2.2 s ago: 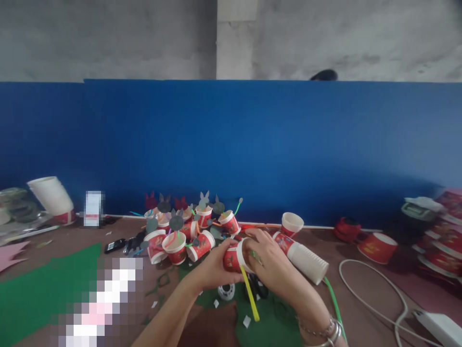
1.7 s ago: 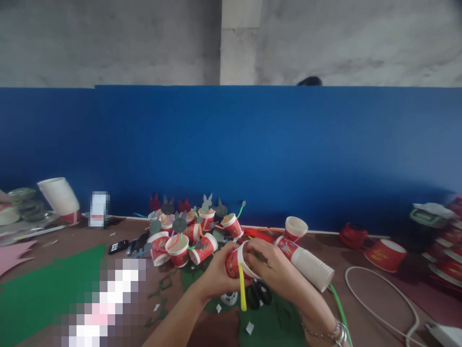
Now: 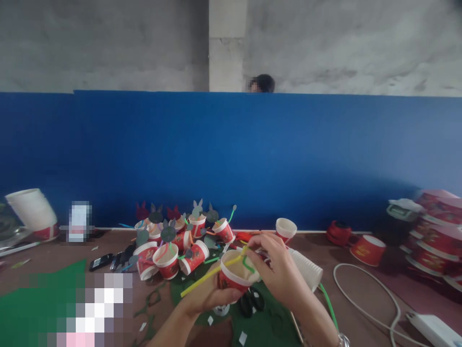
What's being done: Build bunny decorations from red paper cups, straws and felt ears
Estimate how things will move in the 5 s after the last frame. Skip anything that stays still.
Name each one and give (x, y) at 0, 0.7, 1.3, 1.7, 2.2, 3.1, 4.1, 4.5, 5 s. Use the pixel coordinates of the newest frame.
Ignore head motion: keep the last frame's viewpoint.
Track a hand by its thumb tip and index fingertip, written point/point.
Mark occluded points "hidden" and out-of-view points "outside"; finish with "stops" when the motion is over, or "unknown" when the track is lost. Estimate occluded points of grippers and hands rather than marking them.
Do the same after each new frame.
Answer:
red paper cup with yellow and green straws: (237, 273) (225, 257) (230, 251) (232, 243) (235, 252) (224, 258) (224, 258) (229, 253) (236, 246)
left hand: (244, 297)/(249, 260) (227, 262)/(233, 246) (225, 259)/(225, 239) (215, 245)/(212, 240) (211, 243)/(213, 246) (207, 243)/(210, 243) (211, 241)/(212, 239) (211, 243)/(212, 236) (217, 246)/(216, 246)
right hand: (249, 251)/(247, 252) (266, 231)/(261, 230) (252, 233)/(242, 234) (250, 233)/(243, 228) (228, 250)/(235, 237) (221, 277)/(217, 241) (222, 276)/(220, 248) (224, 266)/(227, 247) (230, 253)/(233, 235)

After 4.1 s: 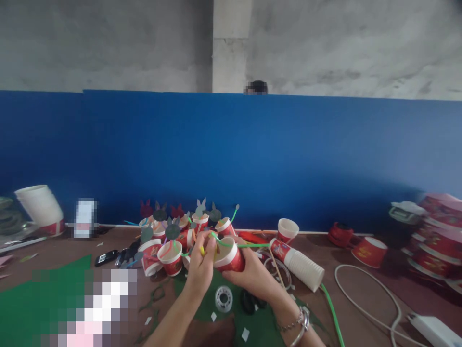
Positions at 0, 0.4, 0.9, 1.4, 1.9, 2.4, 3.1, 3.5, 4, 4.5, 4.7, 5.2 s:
red paper cup with yellow and green straws: (229, 255) (234, 251) (240, 244) (238, 246) (226, 267) (225, 274) (226, 276) (208, 255) (211, 257) (213, 259) (213, 259) (224, 279)
left hand: (216, 239)/(217, 238) (216, 241)/(217, 234) (221, 244)/(220, 244) (213, 240)/(217, 240) (214, 237)/(212, 227) (225, 245)/(224, 226) (214, 239)/(211, 230) (194, 232)/(189, 226) (196, 232)/(191, 227) (198, 231)/(190, 227) (198, 231)/(190, 226) (219, 241)/(220, 234)
right hand: (227, 274)/(224, 246) (229, 263)/(231, 246) (234, 251)/(237, 234) (233, 258)/(236, 235) (223, 279)/(219, 264) (234, 246)/(229, 258) (237, 248)/(228, 262) (233, 267)/(229, 276) (231, 271)/(229, 275) (237, 270)/(234, 275) (236, 271)/(233, 276) (219, 278)/(218, 260)

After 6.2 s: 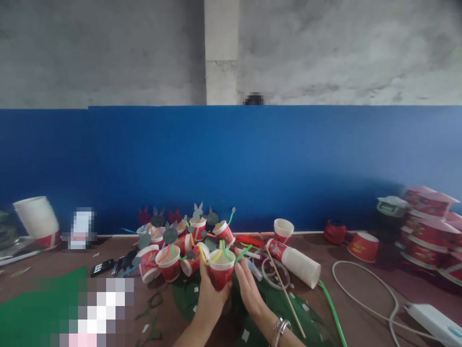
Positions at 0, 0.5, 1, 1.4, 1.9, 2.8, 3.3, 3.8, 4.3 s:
red paper cup with yellow and green straws: (221, 269) (219, 267) (223, 274) (225, 275) (227, 276) (230, 268) stops
left hand: (230, 278)/(205, 253) (225, 281)/(210, 252) (230, 290)/(218, 252) (232, 294)/(221, 252) (232, 294)/(221, 254) (211, 265)/(215, 252) (216, 263)/(219, 259) (219, 268)/(217, 271) (220, 266)/(220, 273)
right hand: (236, 263)/(231, 250) (237, 261)/(237, 266) (238, 272)/(240, 272) (235, 274)/(243, 275) (235, 278)/(240, 271) (230, 277)/(228, 252) (234, 279)/(231, 258) (234, 283)/(228, 259) (236, 284)/(227, 257)

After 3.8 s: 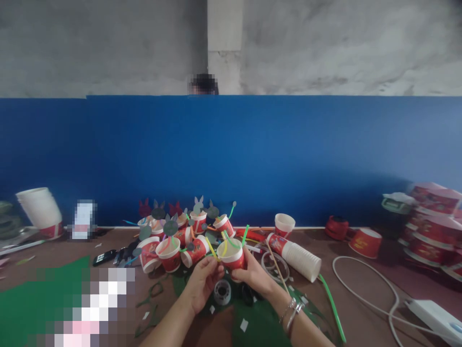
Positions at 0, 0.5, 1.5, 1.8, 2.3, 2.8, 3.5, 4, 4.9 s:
red paper cup with yellow and green straws: (232, 259) (232, 259) (230, 260) (230, 261) (230, 261) (230, 255) (230, 255) (227, 258) (222, 252)
left hand: (218, 261)/(217, 263) (220, 259)/(219, 265) (219, 259)/(218, 271) (220, 259)/(218, 270) (220, 261)/(216, 273) (215, 253)/(218, 260) (216, 258)/(213, 257) (211, 269)/(217, 265) (228, 286)/(236, 285)
right hand: (234, 276)/(227, 252) (235, 277)/(226, 250) (236, 282)/(223, 250) (234, 282)/(223, 250) (232, 284)/(223, 251) (226, 273)/(226, 252) (227, 268)/(231, 253) (227, 272)/(231, 260) (271, 253)/(269, 259)

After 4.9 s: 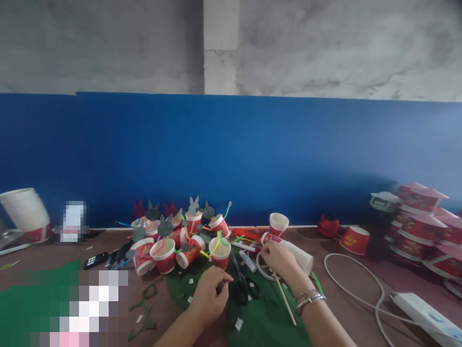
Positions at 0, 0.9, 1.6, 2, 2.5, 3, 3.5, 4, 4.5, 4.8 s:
round grey tape spool: (220, 286) hidden hidden (204, 309) outside (216, 333) stops
black-handled scissors: (244, 283) (244, 276) (238, 267) (241, 272) (245, 281) stops
left hand: (223, 286)/(232, 284) outside (199, 302)/(209, 283) (213, 306)/(211, 286) outside/(222, 329) outside/(220, 305) (191, 293)/(200, 292) (192, 293)/(199, 289) stops
right hand: (266, 252)/(263, 258) (256, 287)/(246, 269) (237, 296)/(239, 288) (216, 289)/(207, 281) (227, 284)/(219, 281) (256, 261)/(252, 267) (263, 247)/(258, 252) (260, 246)/(263, 258) (246, 256)/(242, 258) (216, 266)/(224, 250)

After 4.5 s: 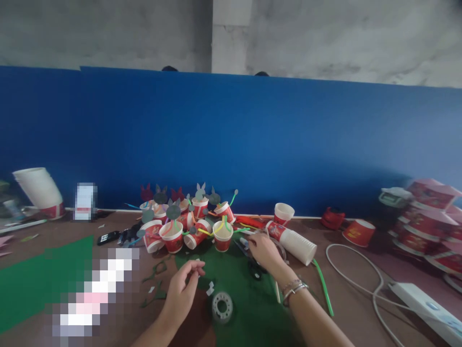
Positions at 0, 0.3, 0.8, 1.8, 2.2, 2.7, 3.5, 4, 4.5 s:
red paper cup with yellow and green straws: (222, 236) (223, 235) (204, 246) (190, 252) stops
white marker pen: (245, 243) (245, 243) (245, 243) (245, 243) (228, 223) (234, 227) (235, 240) (236, 249) (234, 267)
left hand: (197, 270)/(204, 267) (198, 270)/(204, 268) (200, 275)/(208, 276) (199, 272)/(206, 273) (197, 270)/(201, 270) (201, 273)/(204, 275) (201, 293)/(218, 285) (220, 327)/(223, 293) (210, 320)/(215, 299)
right hand: (251, 242)/(246, 243) (221, 250)/(229, 235) (201, 260)/(206, 244) (220, 240)/(216, 243) (231, 215)/(227, 214) (231, 220)/(231, 229) unknown

